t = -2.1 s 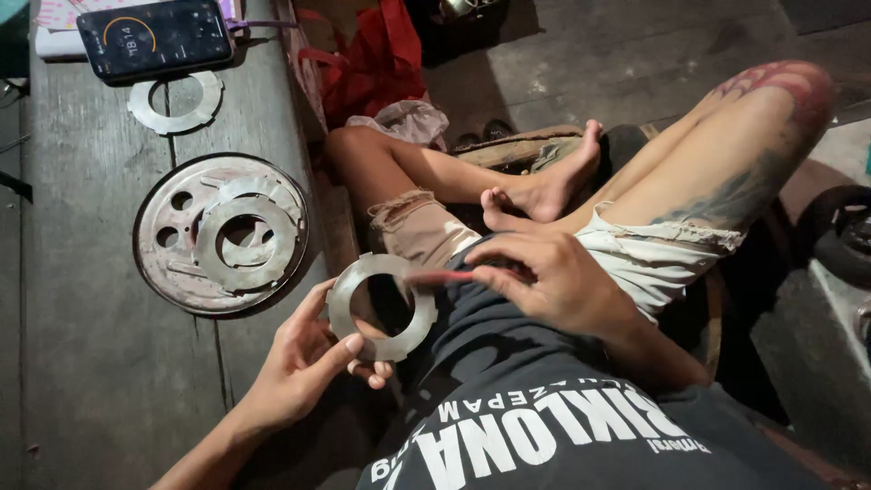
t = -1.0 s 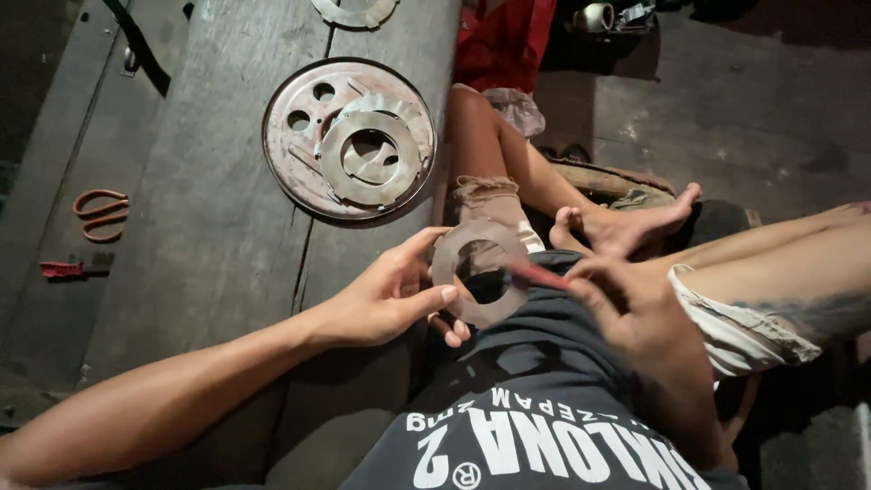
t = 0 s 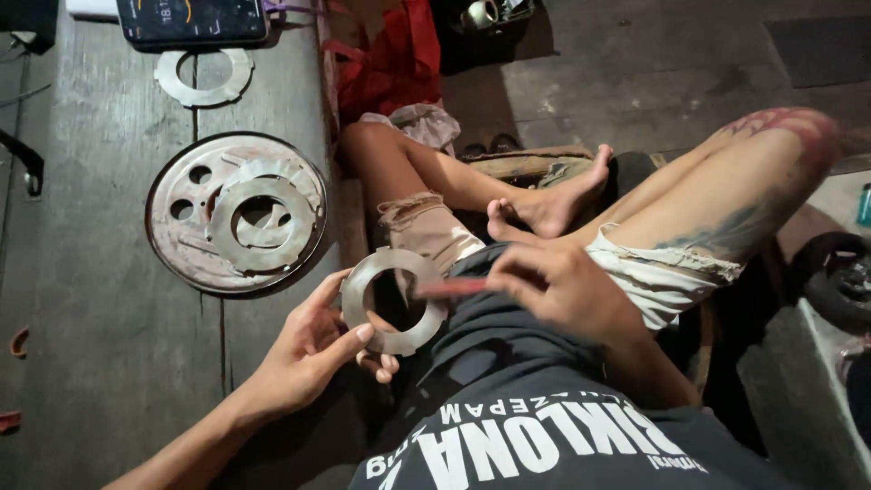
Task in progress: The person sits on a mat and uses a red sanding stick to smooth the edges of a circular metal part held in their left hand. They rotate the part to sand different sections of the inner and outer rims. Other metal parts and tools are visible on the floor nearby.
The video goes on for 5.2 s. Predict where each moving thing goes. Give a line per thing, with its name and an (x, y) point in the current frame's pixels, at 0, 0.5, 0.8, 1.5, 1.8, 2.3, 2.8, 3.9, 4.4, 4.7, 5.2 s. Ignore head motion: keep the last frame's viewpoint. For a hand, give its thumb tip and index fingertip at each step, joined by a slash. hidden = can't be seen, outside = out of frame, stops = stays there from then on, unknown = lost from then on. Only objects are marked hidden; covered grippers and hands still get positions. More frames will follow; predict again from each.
tabbed metal ring: (395, 302) (392, 298) (389, 298) (387, 297) (386, 297) (383, 296) (390, 296) (397, 300) (380, 287) (380, 287) (392, 302)
red toothbrush-like stick: (476, 286) (463, 294) (471, 290) (460, 283) (466, 273) (469, 272) (465, 283) (473, 267) (463, 296) (443, 327) (466, 271)
left hand: (369, 333)/(379, 274) (366, 331)/(377, 274) (367, 331)/(385, 287) (364, 333)/(375, 309) (364, 334)/(378, 305) (361, 334)/(378, 299) (366, 337)/(361, 252) (368, 337)/(367, 254) (358, 324)/(346, 245) (359, 326)/(348, 246) (362, 334)/(364, 255)
right hand: (498, 289)/(499, 284) (480, 298)/(478, 295) (491, 292)/(480, 293) (481, 290)/(480, 278) (483, 286)/(489, 270) (487, 284)/(489, 270) (486, 290)/(488, 280) (492, 280)/(494, 271) (485, 309)/(486, 298) (465, 342)/(469, 329) (486, 282)/(486, 270)

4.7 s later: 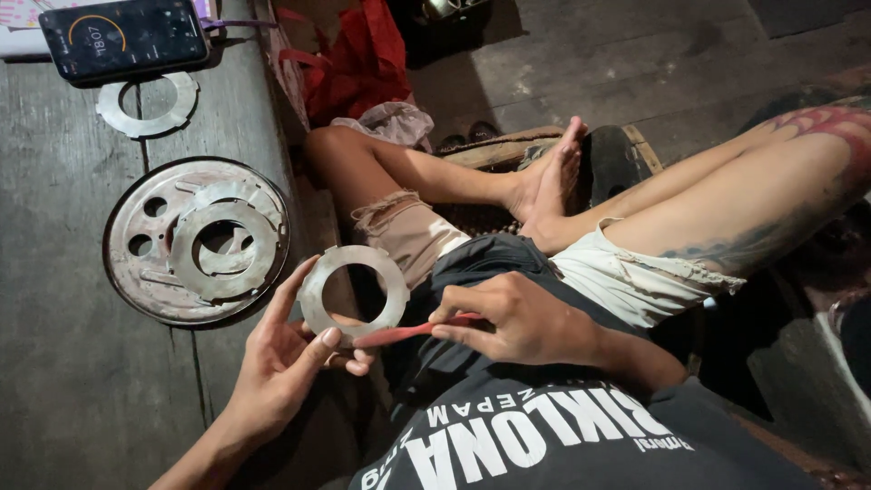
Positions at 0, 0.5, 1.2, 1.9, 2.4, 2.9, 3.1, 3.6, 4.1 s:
tabbed metal ring: (354, 295) (366, 310) (346, 289) (374, 318) (349, 293) (375, 315) (379, 318) (363, 297) (374, 313)
red toothbrush-like stick: (419, 329) (438, 270) (433, 298) (430, 267) (424, 321) (412, 274) (388, 321) (424, 321) (430, 266)
left hand: (335, 338)/(317, 259) (339, 345)/(334, 265) (325, 332)/(303, 255) (346, 354)/(343, 270) (330, 333)/(312, 255) (350, 357)/(344, 269) (355, 361)/(349, 273) (347, 349)/(326, 262) (347, 352)/(342, 268)
right hand: (443, 342)/(446, 328) (459, 279)/(458, 267) (456, 305)/(452, 294) (450, 279)/(457, 269) (443, 333)/(449, 320) (433, 286)/(436, 272) (409, 326)/(418, 318) (451, 330)/(453, 320) (448, 276)/(451, 264)

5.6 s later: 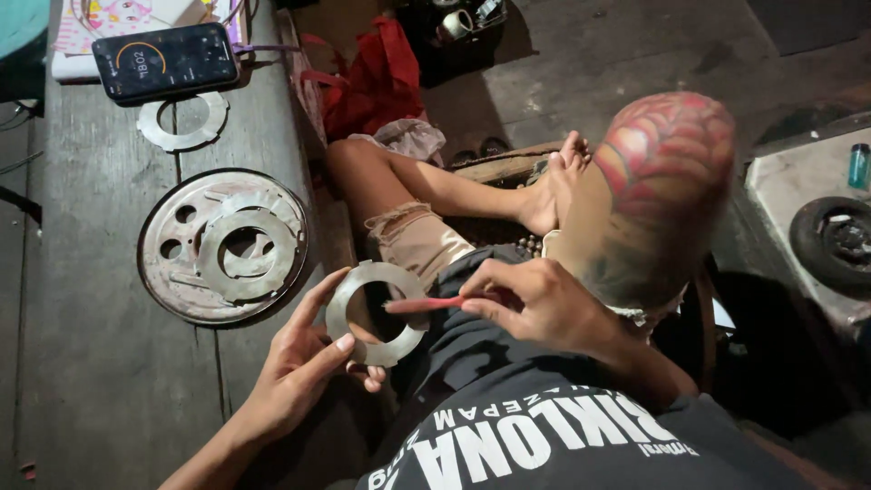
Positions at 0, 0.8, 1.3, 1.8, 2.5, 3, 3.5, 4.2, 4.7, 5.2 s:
red toothbrush-like stick: (448, 302) (447, 316) (449, 297) (430, 294) (452, 293) (456, 271) (450, 298) (452, 305) (457, 275) (450, 292)
right hand: (472, 310)/(471, 299) (468, 325)/(467, 313) (467, 303)/(462, 296) (452, 303)/(451, 291) (469, 303)/(465, 291) (472, 282)/(470, 272) (475, 309)/(468, 295) (473, 313)/(470, 305) (476, 283)/(476, 274) (467, 301)/(468, 288)

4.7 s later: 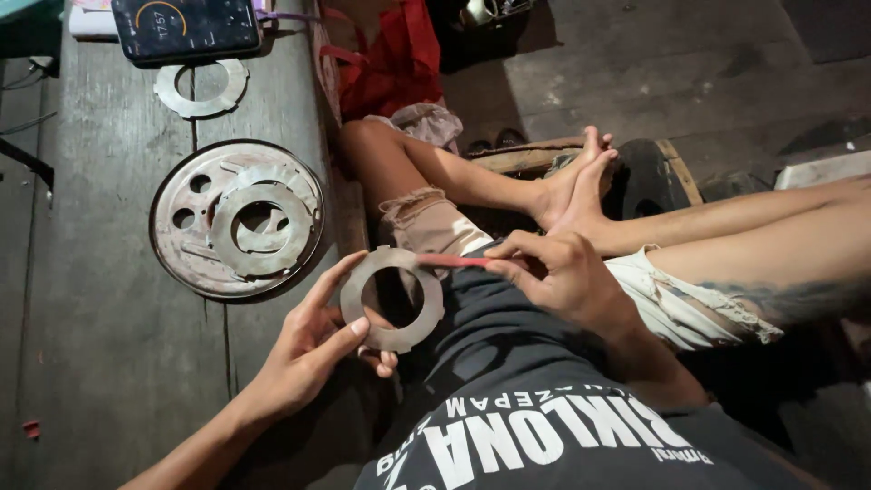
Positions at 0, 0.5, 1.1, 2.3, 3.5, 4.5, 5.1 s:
tabbed metal ring: (392, 299) (390, 296) (389, 297) (389, 291) (403, 313) (392, 310) (388, 322)
red toothbrush-like stick: (475, 261) (467, 279) (459, 269) (484, 269) (444, 286) (419, 285) (420, 282)
left hand: (363, 329)/(366, 255) (361, 326)/(362, 254) (359, 327)/(359, 253) (359, 324)/(356, 251) (374, 347)/(378, 266) (366, 349)/(365, 267) (366, 356)/(363, 272)
right hand: (494, 271)/(494, 262) (485, 288)/(486, 276) (473, 279)/(480, 272) (501, 275)/(492, 264) (465, 284)/(464, 273) (441, 286)/(429, 274) (437, 285)/(427, 272)

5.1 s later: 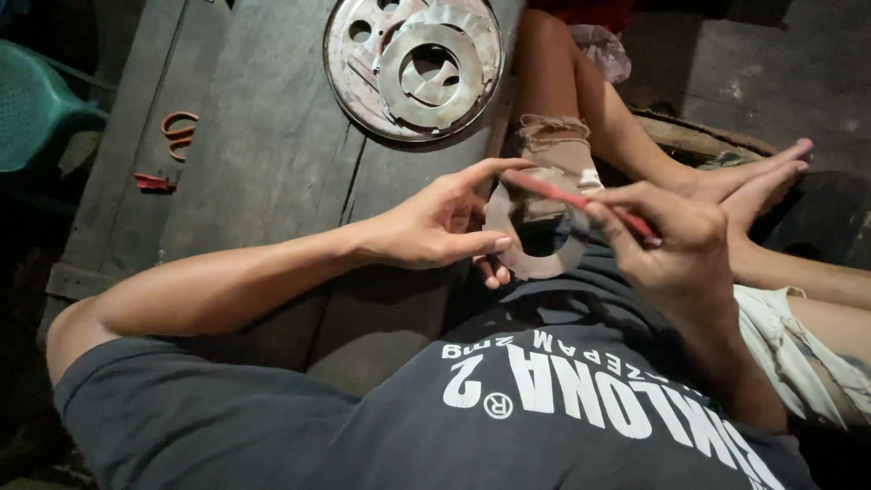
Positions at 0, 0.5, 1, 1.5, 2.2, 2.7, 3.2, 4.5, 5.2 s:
tabbed metal ring: (536, 223) (543, 232) (545, 233) (545, 230) (545, 223) (539, 212) (543, 211) (541, 212) (505, 206)
red toothbrush-like stick: (578, 203) (578, 206) (575, 210) (563, 234) (625, 208) (598, 255) (629, 218) (628, 217) (576, 231)
left hand: (499, 245)/(535, 163) (506, 263)/(545, 170) (509, 266)/(547, 163) (514, 262)/(552, 166) (505, 240)/(539, 159) (506, 229)/(532, 150) (512, 232)/(537, 156) (506, 230)/(533, 157) (473, 228)/(488, 155)
right hand: (594, 213)/(593, 195) (597, 218)/(601, 200) (588, 218)/(587, 213) (581, 235)/(579, 231) (643, 214)/(641, 212) (621, 258)/(616, 250) (641, 233)/(648, 219) (642, 232)/(643, 214) (600, 243)/(602, 223)

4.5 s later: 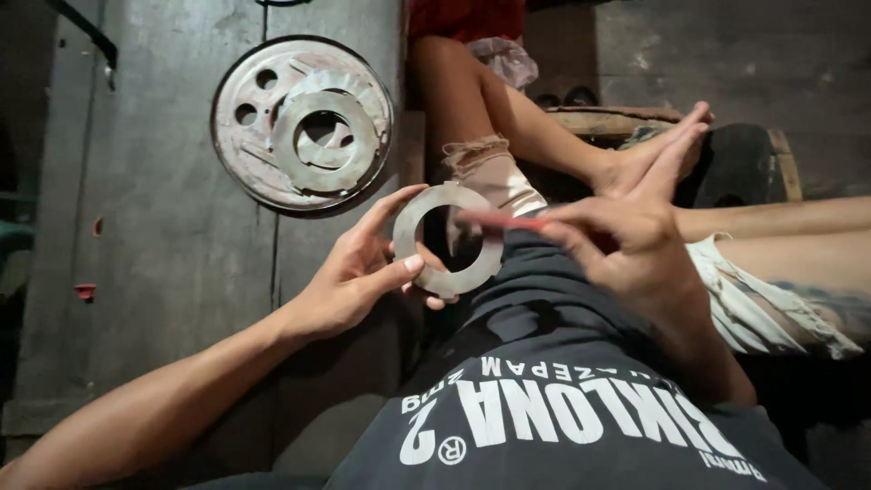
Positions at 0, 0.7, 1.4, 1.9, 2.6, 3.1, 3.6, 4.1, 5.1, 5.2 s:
tabbed metal ring: (448, 240) (415, 241) (424, 265) (428, 266) (420, 265) (422, 266) (421, 263) (428, 269) (416, 258) (412, 255)
red toothbrush-like stick: (528, 225) (495, 244) (508, 221) (479, 228) (507, 232) (506, 246) (492, 235) (473, 238) (503, 243) (496, 278)
left hand: (416, 266)/(429, 190) (390, 269)/(389, 196) (395, 293)/(408, 214) (398, 287)/(405, 209) (392, 283)/(400, 208) (394, 284)/(405, 210) (389, 282)/(400, 211) (392, 287)/(406, 216) (381, 279)/(388, 210) (378, 281)/(382, 209)
right hand: (544, 235)/(540, 218) (518, 250)/(515, 231) (529, 235)/(530, 219) (494, 230)/(497, 229) (525, 234)/(515, 235) (529, 246)/(516, 249) (517, 239)/(506, 241) (493, 239)/(488, 243) (523, 245)/(520, 248) (524, 284)/(520, 280)

